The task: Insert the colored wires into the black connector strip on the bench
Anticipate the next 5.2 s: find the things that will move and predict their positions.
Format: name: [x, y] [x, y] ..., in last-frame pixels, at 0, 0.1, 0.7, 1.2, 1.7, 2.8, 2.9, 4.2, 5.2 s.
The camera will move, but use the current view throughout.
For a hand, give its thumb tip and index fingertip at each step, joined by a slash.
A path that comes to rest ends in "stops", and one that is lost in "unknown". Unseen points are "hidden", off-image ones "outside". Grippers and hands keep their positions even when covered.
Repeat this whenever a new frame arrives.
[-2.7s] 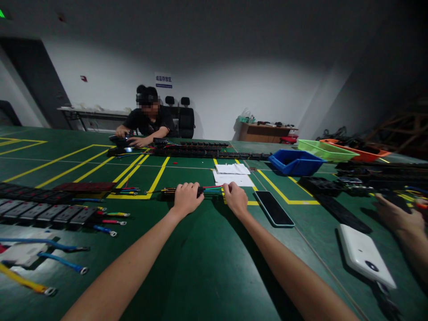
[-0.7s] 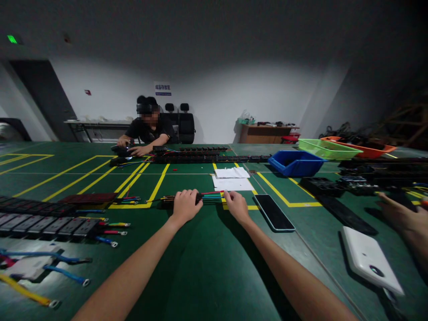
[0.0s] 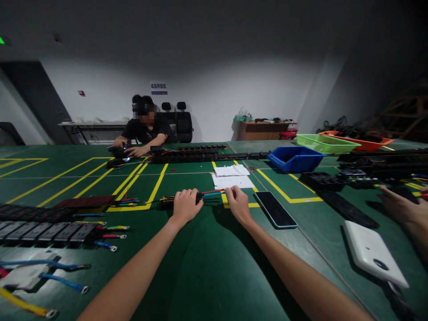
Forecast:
right hand: [228, 188]/[229, 196] [226, 190]/[227, 195] [228, 190]/[224, 185] [227, 187]/[229, 197] [228, 187]/[229, 194] [229, 188]/[227, 197] [229, 187]/[227, 196] [225, 192]/[225, 187] [224, 194]/[224, 186]

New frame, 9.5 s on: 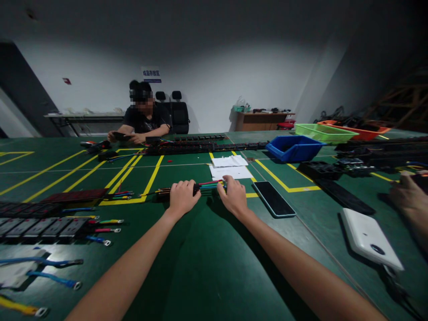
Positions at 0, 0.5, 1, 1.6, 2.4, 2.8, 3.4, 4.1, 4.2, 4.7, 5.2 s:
right hand: [220, 183]/[222, 178] [219, 184]/[221, 182] [215, 190]/[216, 174] [219, 184]/[219, 178] [221, 184]/[219, 176] [223, 181]/[219, 182] [223, 183]/[219, 174] [222, 181]/[221, 187] [222, 181]/[221, 187] [222, 182]/[219, 175] [222, 182]/[220, 182]

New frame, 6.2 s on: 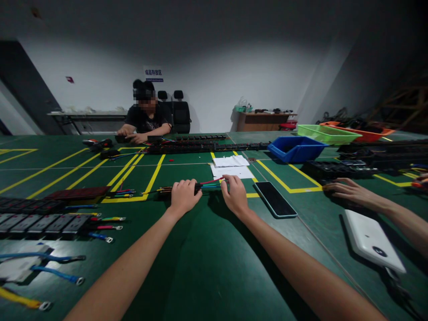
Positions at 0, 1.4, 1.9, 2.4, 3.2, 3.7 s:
right hand: [223, 181]/[221, 177] [223, 182]/[222, 175] [221, 186]/[221, 177] [221, 188]/[222, 179] [224, 185]/[224, 175] [222, 187]/[224, 188]

